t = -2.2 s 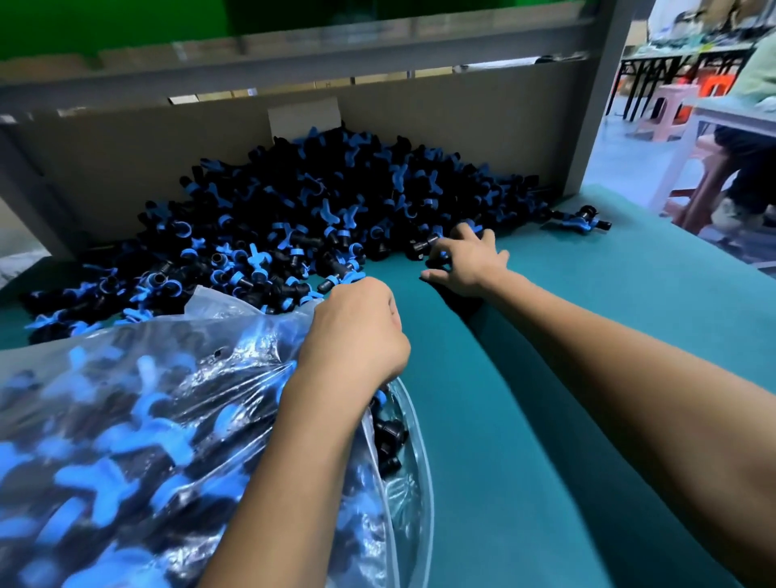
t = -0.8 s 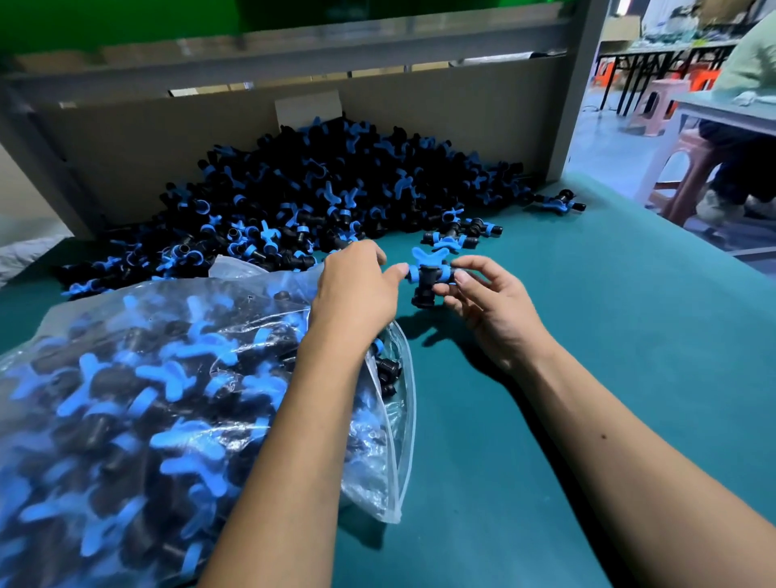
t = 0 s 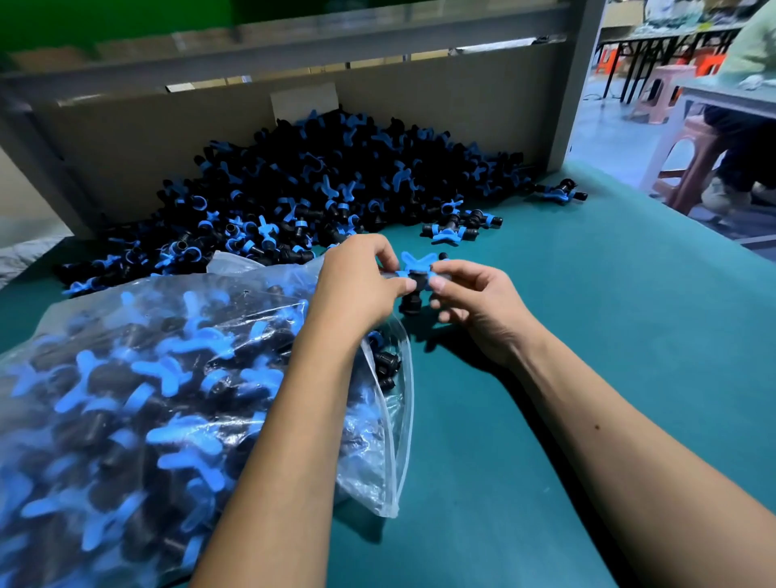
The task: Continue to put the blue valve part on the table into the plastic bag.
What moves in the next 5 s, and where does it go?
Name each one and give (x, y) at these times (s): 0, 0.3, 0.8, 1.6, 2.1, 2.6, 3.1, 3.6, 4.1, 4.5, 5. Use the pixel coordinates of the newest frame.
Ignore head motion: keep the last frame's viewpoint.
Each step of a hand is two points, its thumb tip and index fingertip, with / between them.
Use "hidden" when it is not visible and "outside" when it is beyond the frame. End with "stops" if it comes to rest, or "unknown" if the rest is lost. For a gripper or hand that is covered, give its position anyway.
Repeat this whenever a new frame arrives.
clear plastic bag of valves: (182, 412) (182, 413) (180, 416) (166, 427) (175, 417) (179, 419) (178, 418) (175, 418) (176, 418) (174, 419) (169, 421)
blue and black valve: (416, 278) (428, 267) (419, 260) (374, 318) hidden hidden hidden hidden hidden hidden hidden
blue and black valve: hidden hidden hidden (440, 277) (440, 277) (440, 273) (413, 270) (411, 274) (403, 283) (400, 254) (425, 247)
left hand: (411, 278)/(395, 272) (406, 266)/(385, 265) (421, 265)/(393, 271) (321, 222)/(329, 221) (372, 273)/(385, 267) (359, 283)/(379, 279) (401, 253)/(386, 256) (401, 276)/(386, 273) (407, 281)/(390, 280) (398, 244)/(382, 264) (391, 276)/(372, 250)
right hand: (431, 282)/(431, 270) (452, 266)/(456, 256) (411, 286)/(429, 278) (370, 330)/(356, 306) (360, 320)/(347, 321) (441, 289)/(452, 276) (438, 277)/(444, 260) (433, 273)/(436, 260) (419, 285)/(424, 269) (392, 286)/(416, 284) (443, 266)/(429, 271)

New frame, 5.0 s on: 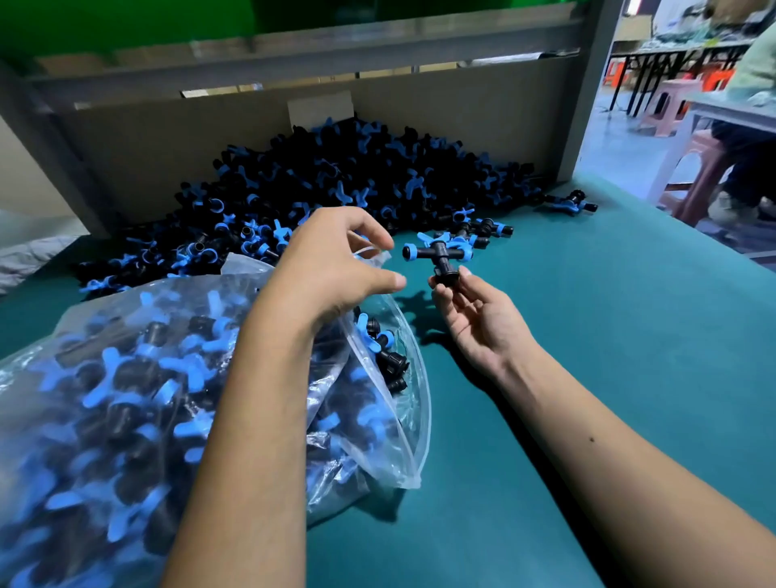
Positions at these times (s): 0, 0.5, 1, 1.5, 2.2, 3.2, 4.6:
blue and black valve: (440, 255) (379, 312) hidden hidden hidden hidden hidden
blue and black valve: (464, 241) (464, 241) (464, 241) (464, 241) (455, 241) (427, 279) (416, 267)
left hand: (408, 282)/(390, 256) (347, 227)/(357, 214) (369, 232)/(387, 217) (378, 267)/(396, 254) (378, 291)/(387, 290) (416, 278)/(411, 273) (405, 257)/(391, 278)
right hand: (456, 273)/(442, 278) (388, 323)/(383, 293) (336, 310)/(327, 292) (364, 274)/(356, 266) (455, 263)/(445, 241) (443, 273)/(431, 274) (405, 293)/(423, 279)

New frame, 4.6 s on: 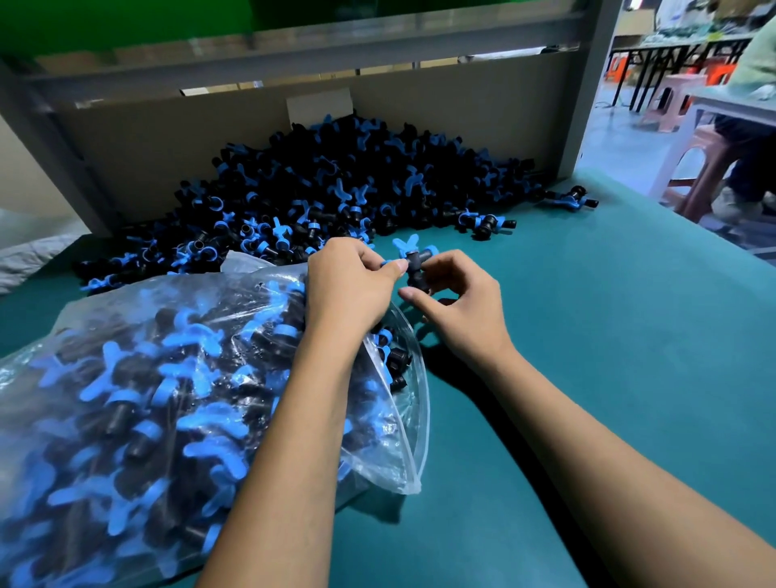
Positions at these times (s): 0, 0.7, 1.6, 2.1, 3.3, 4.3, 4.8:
clear plastic bag of valves: (196, 415) (198, 412) (171, 421) (197, 409) (194, 413) stops
blue and black valve: (415, 263) (400, 284) hidden hidden hidden hidden hidden
blue and black valve: (486, 224) (486, 224) (486, 224) (486, 224) (415, 280) (416, 271) (407, 279)
left hand: (403, 254)/(390, 275) (369, 205)/(369, 209) (403, 179)/(397, 180) (403, 230)/(401, 235) (398, 247)/(390, 270) (397, 275)/(385, 266) (406, 286)/(388, 280)
right hand: (404, 290)/(422, 276) (405, 306)/(405, 276) unknown

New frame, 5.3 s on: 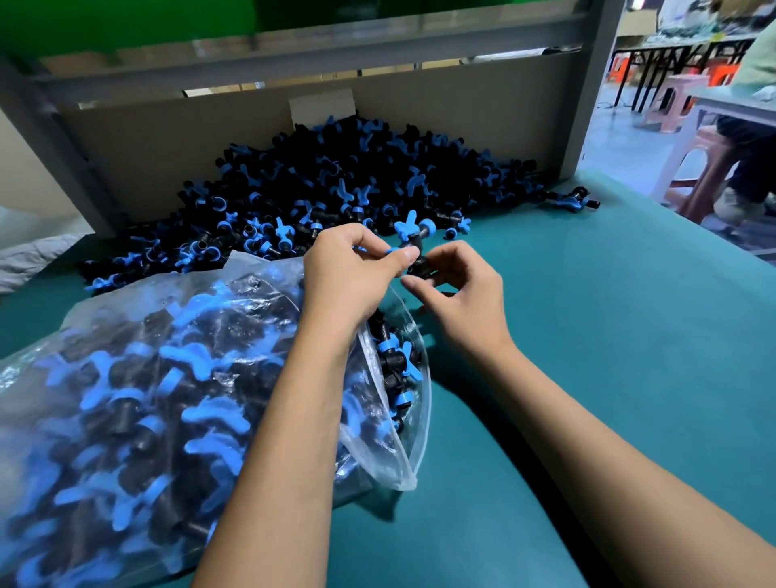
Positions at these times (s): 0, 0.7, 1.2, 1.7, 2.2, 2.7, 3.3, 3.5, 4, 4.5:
clear plastic bag of valves: (196, 412) (197, 416) (166, 423) (201, 413) (212, 403) (209, 408) (209, 410) stops
blue and black valve: (415, 244) (386, 292) hidden hidden hidden hidden hidden hidden hidden hidden
blue and black valve: (456, 225) (456, 225) (456, 225) (456, 225) (455, 224) (456, 226) (432, 252) (422, 268) (420, 279) (421, 270)
left hand: (415, 245)/(395, 258) (382, 197)/(375, 178) (378, 206)/(401, 193) (375, 275)/(398, 274) (374, 285)/(391, 289) (379, 288)/(393, 291) (397, 265)/(391, 276) (407, 253)/(388, 263) (415, 277)/(395, 258) (411, 275)/(393, 266)
right hand: (406, 276)/(426, 267) (388, 316)/(381, 276) (366, 319)/(358, 332) (436, 261)/(416, 258) (446, 242)/(445, 232) (435, 250)/(449, 224) (451, 261)/(460, 254) (451, 273)/(454, 258) (430, 284)/(437, 270) (452, 268)/(452, 257)

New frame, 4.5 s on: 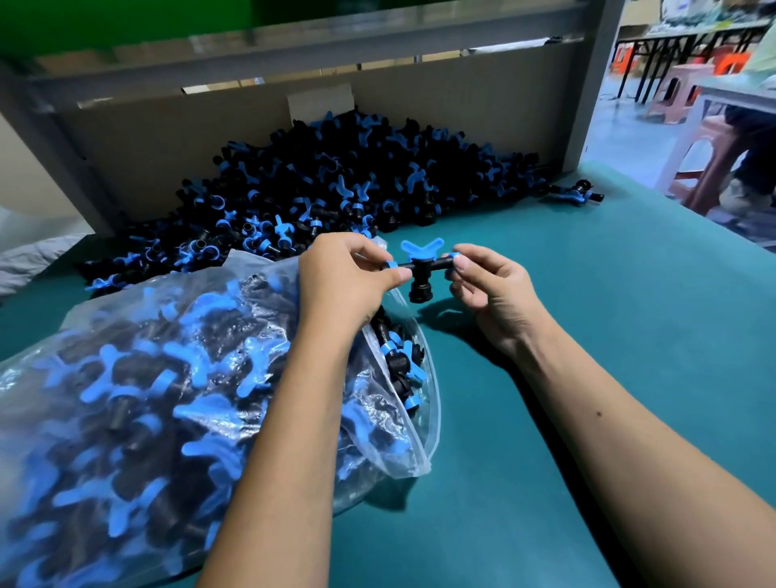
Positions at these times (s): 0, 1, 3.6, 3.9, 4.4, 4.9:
blue and black valve: (422, 267) (427, 244) hidden hidden hidden hidden
blue and black valve: hidden hidden (360, 244) (421, 256) (428, 277) (428, 253)
blue and black valve: hidden hidden (394, 231) (467, 231) (479, 235) (479, 235)
left hand: (411, 272)/(393, 263) (424, 259)/(399, 251) (363, 293)/(385, 291) (361, 298)/(386, 295) (402, 279)/(384, 257) (417, 281)/(398, 286)
right hand: (454, 265)/(453, 253) (438, 261)/(421, 268) (356, 265)/(350, 249) (406, 265)/(413, 249) (443, 253)/(420, 263) (433, 262)/(420, 248)

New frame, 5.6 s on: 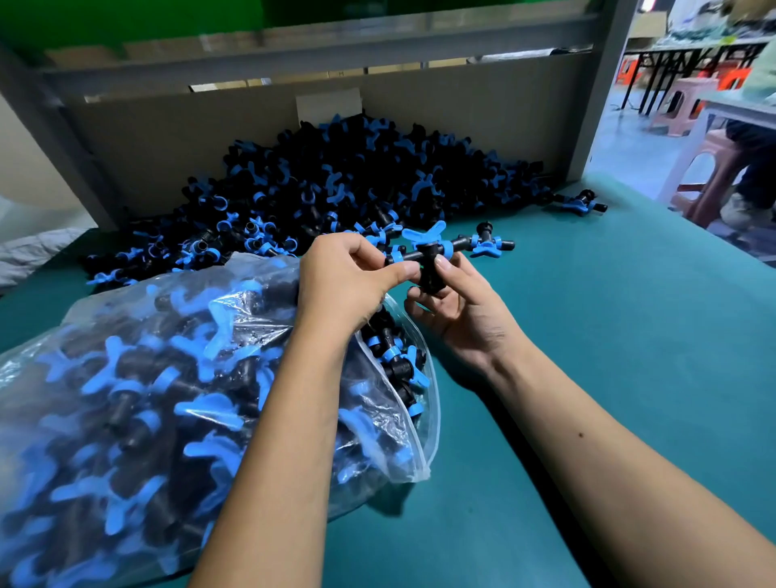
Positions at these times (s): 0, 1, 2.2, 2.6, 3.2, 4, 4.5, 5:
blue and black valve: (429, 255) (413, 271) (439, 251) hidden hidden hidden hidden hidden
blue and black valve: (486, 242) (486, 242) (486, 242) (486, 242) (486, 242) (449, 272) (443, 275) (429, 261)
left hand: (420, 262)/(386, 270) (420, 272)/(386, 276) (379, 240)/(372, 240) (385, 199)/(381, 204) (391, 237)/(393, 234) (403, 279)/(401, 259) (446, 269)/(429, 244) (412, 256)/(403, 253)
right hand: (429, 262)/(430, 260) (421, 269)/(414, 270) (452, 259)/(430, 276) (362, 317)/(371, 317) (402, 268)/(393, 265) (453, 271)/(453, 264) (459, 251)/(440, 266) (454, 261)/(445, 254)

